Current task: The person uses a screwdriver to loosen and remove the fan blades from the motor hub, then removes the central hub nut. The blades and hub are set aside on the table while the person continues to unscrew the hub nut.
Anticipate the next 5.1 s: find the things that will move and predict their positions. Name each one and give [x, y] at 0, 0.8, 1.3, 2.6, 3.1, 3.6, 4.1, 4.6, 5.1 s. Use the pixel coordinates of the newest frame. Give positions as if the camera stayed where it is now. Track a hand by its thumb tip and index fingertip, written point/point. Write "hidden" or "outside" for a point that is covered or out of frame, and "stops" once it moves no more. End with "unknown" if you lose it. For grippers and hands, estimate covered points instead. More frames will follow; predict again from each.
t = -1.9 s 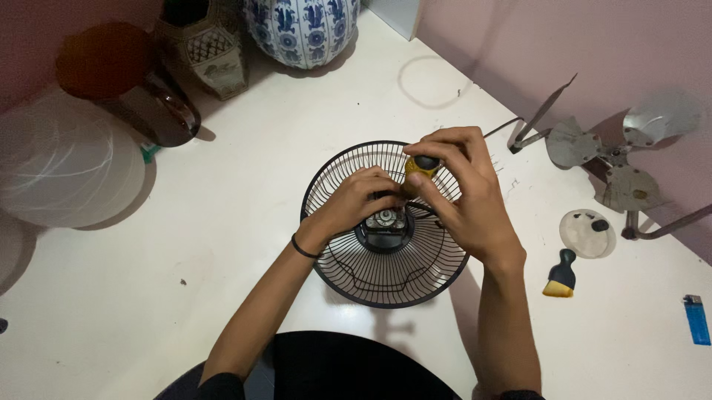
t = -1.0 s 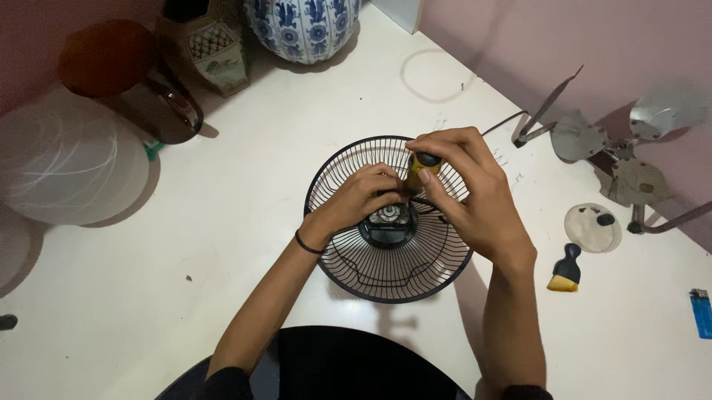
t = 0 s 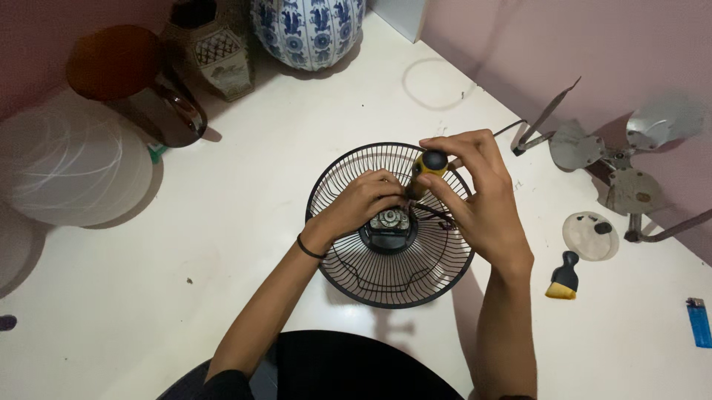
right hand: [421, 179]/[427, 145] [420, 183]/[425, 152] [421, 186]/[421, 154] [421, 189]/[420, 160] [416, 193]/[420, 161] [425, 184]/[424, 150] [419, 186]/[424, 155] stops

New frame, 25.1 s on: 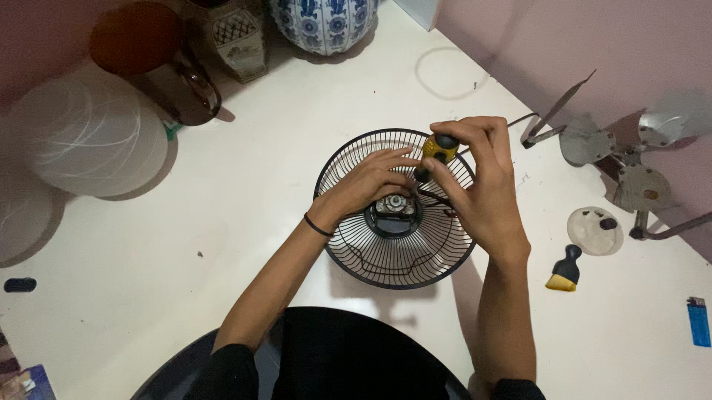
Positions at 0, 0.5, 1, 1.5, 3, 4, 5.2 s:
right hand: [423, 161]/[433, 126] [426, 162]/[438, 129] [433, 161]/[435, 127] [430, 160]/[438, 122] [437, 163]/[437, 129] [425, 166]/[434, 127] [428, 161]/[439, 118]

